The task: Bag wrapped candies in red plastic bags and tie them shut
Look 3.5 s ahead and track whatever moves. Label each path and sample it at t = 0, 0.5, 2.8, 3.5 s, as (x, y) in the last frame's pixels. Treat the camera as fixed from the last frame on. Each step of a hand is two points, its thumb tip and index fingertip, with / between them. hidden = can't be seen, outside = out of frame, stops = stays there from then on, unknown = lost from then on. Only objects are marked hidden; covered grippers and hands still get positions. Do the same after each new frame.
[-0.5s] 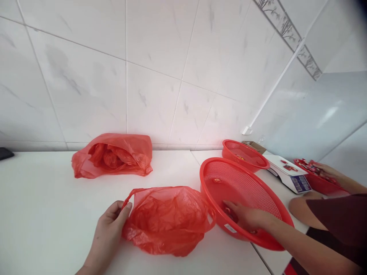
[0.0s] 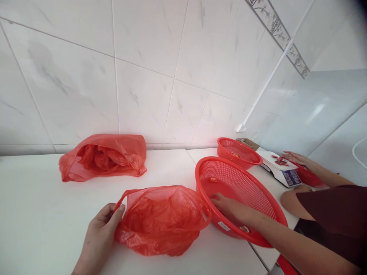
handful of red wrapped candies: hidden (221, 192) (153, 216) (153, 216)
small wrapped candies: (213, 180) (213, 180) hidden (163, 214)

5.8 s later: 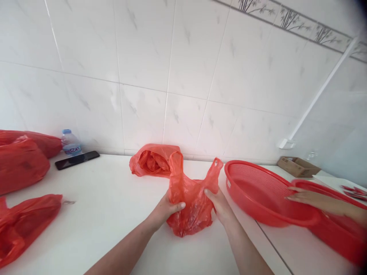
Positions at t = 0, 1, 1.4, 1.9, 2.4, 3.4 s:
red plastic bag: (191, 205) (189, 212) (188, 217) (191, 225) (187, 224) (187, 228)
left hand: (186, 203)/(186, 188) (179, 197)/(183, 198) (181, 197)/(188, 202) (197, 220)/(187, 193) (183, 197)/(185, 196) (203, 236)/(208, 227)

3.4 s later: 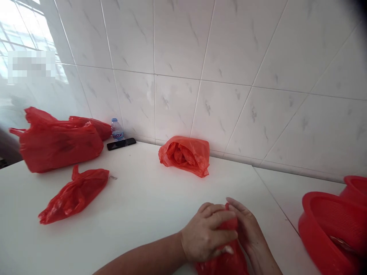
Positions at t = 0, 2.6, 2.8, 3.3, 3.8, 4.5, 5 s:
red plastic bag: (222, 251) (117, 196) stops
red plastic bag: hidden (222, 195) (242, 192) (237, 198) (238, 189) (253, 192) (244, 194)
crumpled red plastic bag: hidden hidden hidden hidden (216, 207) (183, 161) (199, 153)
red bag stuffed with bags: (185, 155) (193, 173) (192, 166) (195, 150) stops
left hand: (234, 253)/(242, 245) (198, 209)/(205, 204) (197, 186)/(205, 176) (213, 193)/(212, 183) (202, 185)/(202, 186) (170, 168)/(169, 159) (195, 169)/(193, 164)
right hand: (229, 206)/(227, 202) (225, 201)/(220, 196) (242, 201)/(234, 194) (243, 208)/(243, 204) (250, 199)/(245, 200) (254, 202)/(254, 202) (250, 205)/(249, 202)

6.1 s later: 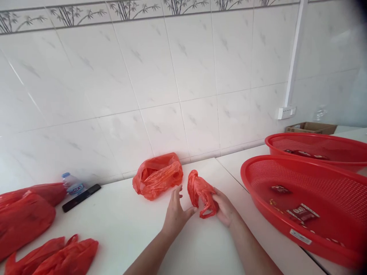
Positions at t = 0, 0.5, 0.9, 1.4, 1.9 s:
red plastic bag: (202, 192) (190, 195) (186, 203) (177, 212) (182, 214)
left hand: (193, 208)/(183, 188) (161, 191)/(161, 190) (156, 203)/(156, 206) (138, 209)/(138, 206) (145, 215)/(148, 213)
right hand: (207, 196)/(205, 193) (219, 194)/(221, 191) (218, 192)/(218, 191) (210, 199)/(211, 200) (216, 193)/(215, 194)

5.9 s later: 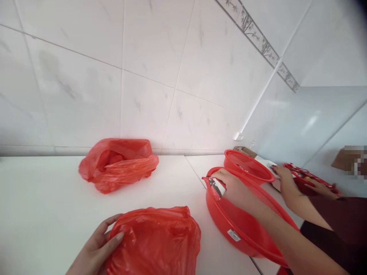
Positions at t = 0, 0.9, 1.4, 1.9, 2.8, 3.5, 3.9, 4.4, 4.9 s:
red plastic bag: (156, 243) (150, 252) (156, 254) (155, 253) (161, 237) (155, 225) (149, 241) (156, 239) (140, 255)
handful of dark red candy packets: (216, 188) (151, 246) (151, 246) (151, 246) (151, 246) (151, 246) (151, 246) (151, 246) hidden
red candy with white dots: hidden hidden hidden (240, 211) (173, 236) (173, 236) (173, 236) (173, 236) hidden
left hand: (126, 229)/(126, 211) (125, 243)/(121, 217) (132, 267)/(135, 231) (125, 268)/(130, 226) (123, 241)/(123, 220) (108, 183)/(102, 183) (75, 220)/(67, 208) (134, 265)/(140, 226) (113, 211)/(115, 222)
right hand: (213, 182)/(211, 186) (191, 228)/(197, 210) (238, 212)/(234, 201) (240, 208)/(241, 208) (191, 219)/(191, 221) (202, 196)/(201, 189) (202, 219)/(197, 208) (193, 226)/(193, 215) (221, 220)/(216, 211)

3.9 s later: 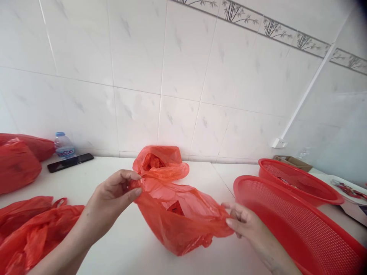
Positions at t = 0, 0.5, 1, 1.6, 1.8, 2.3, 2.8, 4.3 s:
red plastic bag: (181, 217) (185, 220) (174, 227) (180, 218) (181, 219) (184, 222) (177, 236) (183, 247)
left hand: (142, 187)/(137, 181) (170, 232)/(174, 209) (157, 191)/(158, 200) (155, 195)/(160, 192) (156, 197)/(160, 191) (163, 194)/(171, 194) (179, 211)/(177, 215) (181, 224)/(175, 227)
right hand: (226, 217)/(222, 208) (216, 219)/(217, 210) (244, 218)/(241, 212) (252, 216)/(247, 203) (215, 223)/(220, 206) (209, 183)/(209, 185) unknown

